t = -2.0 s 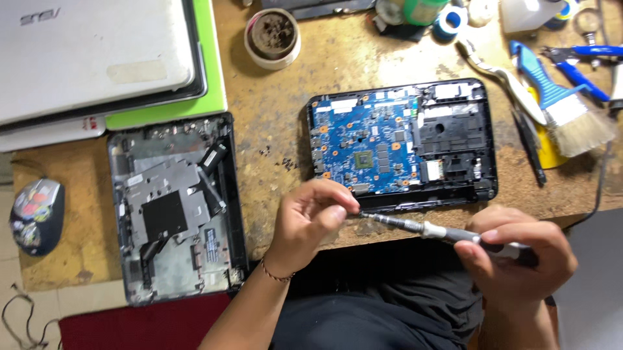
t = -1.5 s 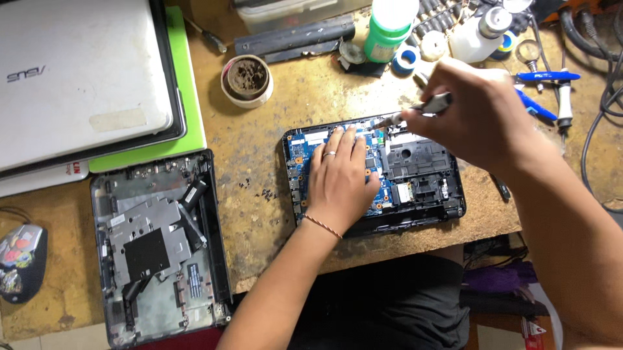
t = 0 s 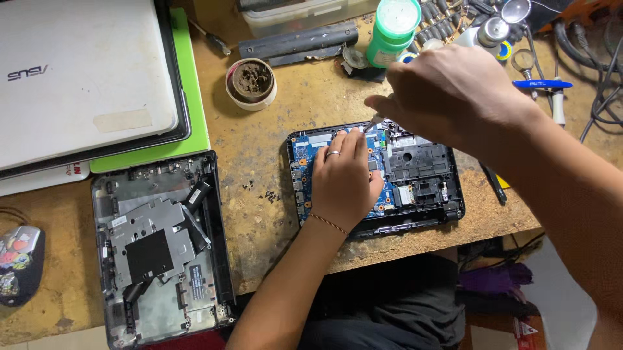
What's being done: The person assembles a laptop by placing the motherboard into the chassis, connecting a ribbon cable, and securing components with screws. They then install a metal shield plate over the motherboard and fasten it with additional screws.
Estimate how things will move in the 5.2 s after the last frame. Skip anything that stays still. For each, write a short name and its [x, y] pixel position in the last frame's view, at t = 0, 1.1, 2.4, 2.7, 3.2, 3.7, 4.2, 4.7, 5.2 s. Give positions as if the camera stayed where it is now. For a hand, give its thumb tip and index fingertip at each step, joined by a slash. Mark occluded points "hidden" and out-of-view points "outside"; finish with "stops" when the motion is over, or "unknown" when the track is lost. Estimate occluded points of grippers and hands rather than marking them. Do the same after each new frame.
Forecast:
silver and black precision screwdriver: [378, 119] [380, 118] [379, 116] [386, 110] [466, 128] [482, 175] [468, 178] [464, 183] [464, 183]
left hand: [370, 171]/[361, 135] [378, 177]/[362, 140] [380, 174]/[361, 140] [381, 174]/[362, 141] [385, 169]/[368, 134] [388, 186]/[367, 148] [294, 248]/[290, 244] [274, 239]/[269, 243] [279, 236]/[275, 222]
right hand: [378, 105]/[400, 80] [383, 101]/[411, 88] [381, 105]/[416, 93] [382, 118]/[410, 99] [450, 141]/[460, 132] [488, 190]/[495, 179] [473, 192]/[478, 188] [372, 230]/[377, 220] [306, 243]/[302, 236]

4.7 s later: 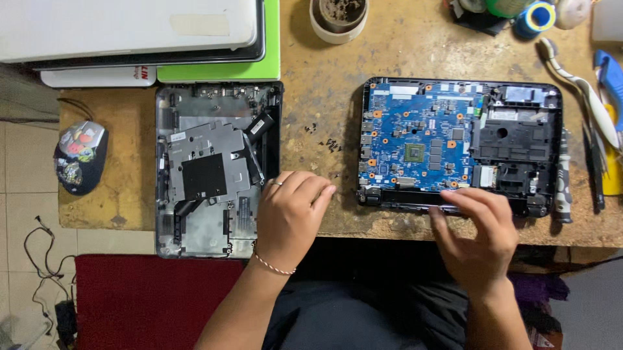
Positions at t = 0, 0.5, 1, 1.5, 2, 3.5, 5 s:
silver metal shield plate with black square: [207, 163] [207, 163] [207, 163] [204, 168] [191, 170] [422, 138] [427, 137]
left hand: [331, 187]/[327, 189] [334, 185]/[332, 170] [270, 205]/[266, 203] [197, 215]/[134, 179] [186, 229]/[124, 192] [379, 183]/[392, 143] [385, 185]/[396, 142]
right hand: [440, 202]/[452, 192] [361, 199]/[361, 190] [331, 203]/[329, 191] [209, 213]/[177, 140] [187, 225]/[133, 149] [433, 192]/[442, 113] [446, 174]/[459, 138]

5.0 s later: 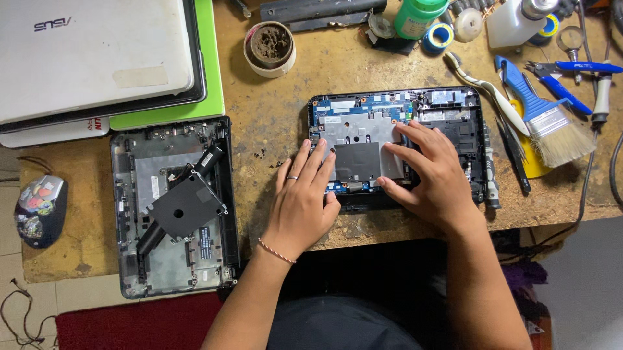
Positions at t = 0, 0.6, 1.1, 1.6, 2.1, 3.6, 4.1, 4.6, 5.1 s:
silver and black precision screwdriver: [491, 170] [491, 170] [491, 170] [491, 170] [491, 170] [521, 172] [404, 198] [398, 199] [397, 198]
right hand: [380, 179]/[385, 146] [381, 177]/[385, 144] [381, 177]/[386, 144] [381, 179]/[386, 145] [381, 178]/[384, 145] [510, 183]/[516, 181] [416, 214]/[424, 203] [410, 212]/[424, 205] [414, 208]/[424, 204]

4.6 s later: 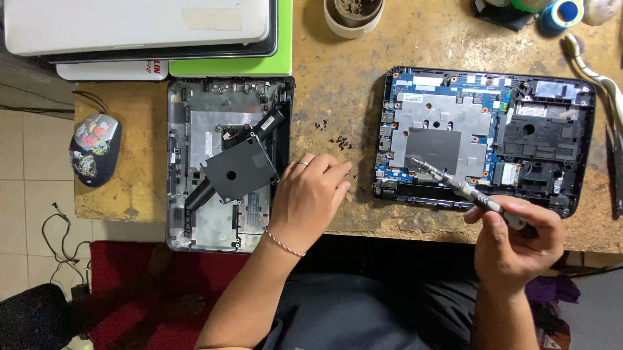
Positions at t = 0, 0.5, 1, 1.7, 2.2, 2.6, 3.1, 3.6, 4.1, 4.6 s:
silver and black precision screwdriver: [475, 196] [472, 194] [468, 196] [469, 212] [470, 214] [485, 212] [537, 180] [520, 171] [513, 168] [483, 174]
tiny black screw: hidden hidden hidden [405, 198] [410, 199] [413, 195] [480, 173] hidden hidden hidden
left hand: [344, 185]/[349, 169] [356, 191]/[354, 187] [361, 191]/[360, 190] [402, 204]/[393, 203] [405, 204]/[396, 203] [408, 193]/[416, 180] [425, 188]/[440, 160] stops
right hand: [490, 213]/[508, 209] [493, 209]/[505, 207] [490, 210]/[502, 208] [489, 217]/[509, 219] [486, 219]/[506, 219] [514, 220]/[534, 220] [530, 186]/[565, 176] [511, 174]/[537, 167] [506, 171]/[526, 167] [495, 178]/[515, 181]

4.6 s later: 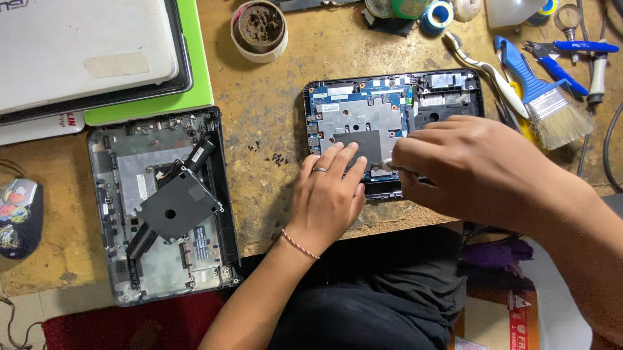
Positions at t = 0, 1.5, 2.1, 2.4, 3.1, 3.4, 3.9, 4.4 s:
silver and black precision screwdriver: [395, 165] hidden [392, 161] [393, 160] [397, 159] [394, 162] [431, 163] [393, 176]
left hand: [360, 185]/[364, 160] [359, 187]/[361, 161] [362, 185]/[361, 161] [362, 185]/[361, 161] [362, 183]/[361, 161] [362, 184]/[361, 162] [336, 196]/[335, 168] [279, 202]/[280, 199]
right hand: [403, 167]/[417, 166] [376, 173]/[423, 164] [386, 179]/[413, 154] [395, 165]/[420, 145] [392, 172]/[420, 148] [390, 171]/[417, 157] [425, 178]/[443, 166] [410, 184]/[421, 179]

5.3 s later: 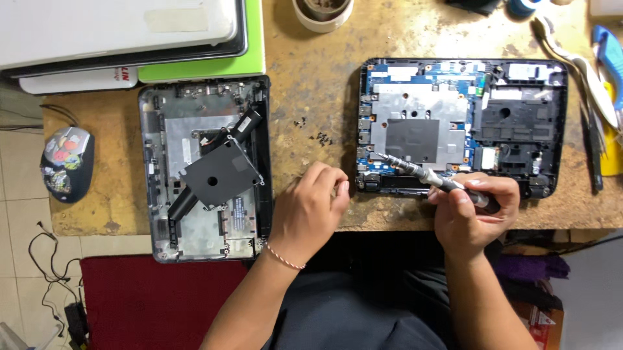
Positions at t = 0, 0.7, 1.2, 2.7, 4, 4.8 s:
silver and black precision screwdriver: [436, 179] [462, 181] [441, 192] [485, 188] [451, 101] [425, 101]
tiny black screw: hidden hidden [357, 178] [391, 168] [401, 112] hidden
left hand: [344, 184]/[341, 186] [343, 188]/[342, 180] [349, 180]/[350, 178] [394, 192]/[391, 170] [410, 173]/[408, 143] [409, 173]/[409, 141]
right hand: [461, 190]/[474, 188] [481, 192]/[495, 192] [465, 200]/[481, 199] [513, 193]/[536, 188] [446, 105]/[469, 91] [411, 105]/[461, 85]

